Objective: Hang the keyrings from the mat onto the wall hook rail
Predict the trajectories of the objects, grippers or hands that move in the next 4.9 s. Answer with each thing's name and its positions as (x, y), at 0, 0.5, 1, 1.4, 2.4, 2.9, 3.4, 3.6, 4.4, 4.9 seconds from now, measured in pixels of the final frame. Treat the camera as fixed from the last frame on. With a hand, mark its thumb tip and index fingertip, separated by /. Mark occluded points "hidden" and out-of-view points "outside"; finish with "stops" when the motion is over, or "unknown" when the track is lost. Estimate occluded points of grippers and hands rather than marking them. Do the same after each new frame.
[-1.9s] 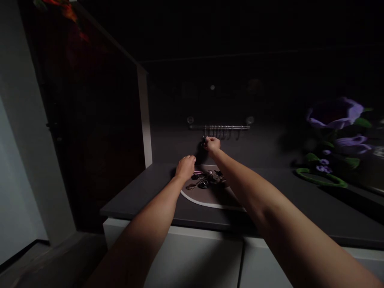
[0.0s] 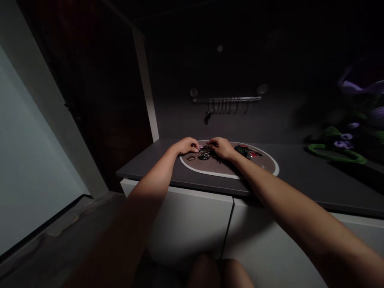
black-headed key bunch: (204, 148) (203, 146) (203, 145) (204, 143) (209, 140) (215, 117) stops
left hand: (198, 151)/(199, 150) (200, 145)/(200, 145) (202, 140)/(201, 140) (202, 138)/(201, 139) (206, 138)/(203, 139) (204, 138)/(201, 142) (203, 138)/(201, 142) stops
right hand: (210, 146)/(206, 145) (207, 147)/(204, 146) (206, 142)/(204, 141) (206, 140)/(205, 141) (211, 135)/(213, 136) (215, 112)/(218, 115) (215, 108)/(215, 109) (216, 109)/(215, 109) (215, 114)/(216, 115) (213, 124)/(213, 120)

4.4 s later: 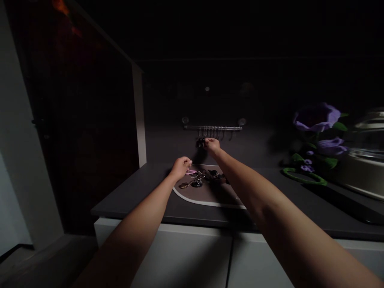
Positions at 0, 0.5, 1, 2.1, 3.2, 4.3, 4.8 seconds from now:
small silver keyring with key: hidden hidden (194, 173) (196, 167) (196, 164) (202, 164) (207, 159)
left hand: (191, 162)/(191, 165) (191, 164)/(193, 166) (195, 171)/(197, 171) (194, 164)/(196, 166) (197, 162)/(197, 163) (202, 165)/(201, 165) (201, 167)/(199, 167)
right hand: (204, 140)/(205, 140) (202, 149)/(203, 145) (204, 164)/(202, 161) (202, 168)/(199, 167) (198, 166)/(196, 161) (203, 159)/(201, 159) (208, 155)/(207, 154)

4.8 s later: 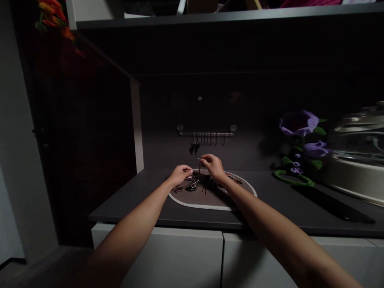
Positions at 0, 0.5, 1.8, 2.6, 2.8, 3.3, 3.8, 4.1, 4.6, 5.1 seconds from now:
small silver keyring with key: (200, 164) (202, 148) stops
brown strap keychain: (180, 189) (180, 189) (180, 189) (180, 189) (180, 189) (180, 189) (182, 187) (183, 186) (185, 181) (185, 176)
left hand: (194, 172)/(193, 172) (192, 170)/(191, 172) (189, 169)/(190, 170) (188, 171)/(190, 171) (189, 175)/(192, 175) (190, 179)/(191, 180) (190, 177)/(189, 179) (189, 174)/(189, 176) (187, 166)/(186, 167) (184, 159)/(183, 160)
right hand: (201, 160)/(201, 159) (204, 142)/(203, 142) (203, 144)/(202, 144) unknown

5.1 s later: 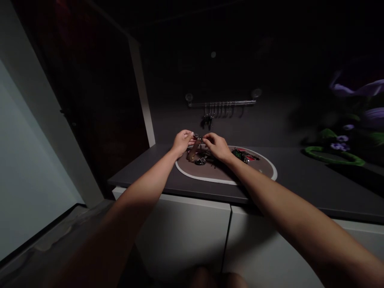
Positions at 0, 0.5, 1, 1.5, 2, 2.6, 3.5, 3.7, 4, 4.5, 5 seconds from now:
brown strap keychain: (194, 150) (195, 147) (200, 142) (200, 142) (197, 141) (201, 144) (212, 143) (215, 141) (220, 130) (221, 125) (220, 126)
left hand: (194, 133)/(192, 134) (195, 133)/(194, 134) (194, 133)/(193, 134) (194, 132)/(193, 134) (190, 131)/(190, 134) (194, 134)/(192, 135) (206, 144)/(205, 145) (203, 144)/(204, 146) (200, 144)/(201, 145) stops
right hand: (204, 140)/(203, 139) (202, 141)/(204, 137) (207, 138)/(207, 135) (205, 138)/(205, 139) (203, 140)/(203, 141) (204, 138)/(205, 138) (212, 131)/(213, 133) (214, 129)/(215, 131) (217, 116)/(218, 120) (219, 109)/(219, 112) (219, 113)/(219, 116)

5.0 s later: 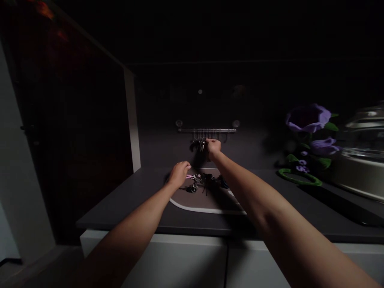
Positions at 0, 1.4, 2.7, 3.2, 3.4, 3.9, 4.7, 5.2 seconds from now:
pink loop keychain: (190, 176) (190, 176) (191, 173) (191, 172) (190, 172) (191, 172) (191, 167) (195, 175)
left hand: (189, 167)/(191, 169) (189, 174)/(191, 172) (188, 168)/(188, 169) (186, 163)/(187, 164) (187, 162)/(187, 163) (190, 164)/(189, 164) (185, 160)/(185, 161) (194, 169)/(194, 168)
right hand: (206, 138)/(205, 140) (202, 163)/(201, 161) (199, 169)/(197, 167) (197, 165)/(195, 161) (196, 162)/(194, 159) (191, 166)/(191, 163) (197, 160)/(194, 159) (200, 156)/(198, 157)

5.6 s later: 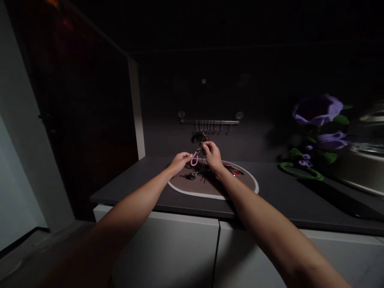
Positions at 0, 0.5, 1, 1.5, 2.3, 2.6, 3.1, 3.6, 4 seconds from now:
pink loop keychain: (195, 159) (205, 152) (205, 139) (204, 139) (203, 141) stops
left hand: (194, 155)/(194, 159) (194, 159)/(193, 163) (194, 160)/(193, 163) (194, 160)/(193, 163) (194, 159)/(192, 163) (193, 159)/(193, 162) (194, 161)/(196, 163) (199, 164)/(199, 165) (205, 167)/(202, 170)
right hand: (204, 144)/(202, 145) (213, 137)/(211, 138) (214, 126)/(212, 127) (213, 127)/(212, 127) (212, 130)/(211, 131) (214, 132)/(214, 132) (212, 135)/(212, 136) (211, 161)/(208, 159) (211, 162)/(207, 162)

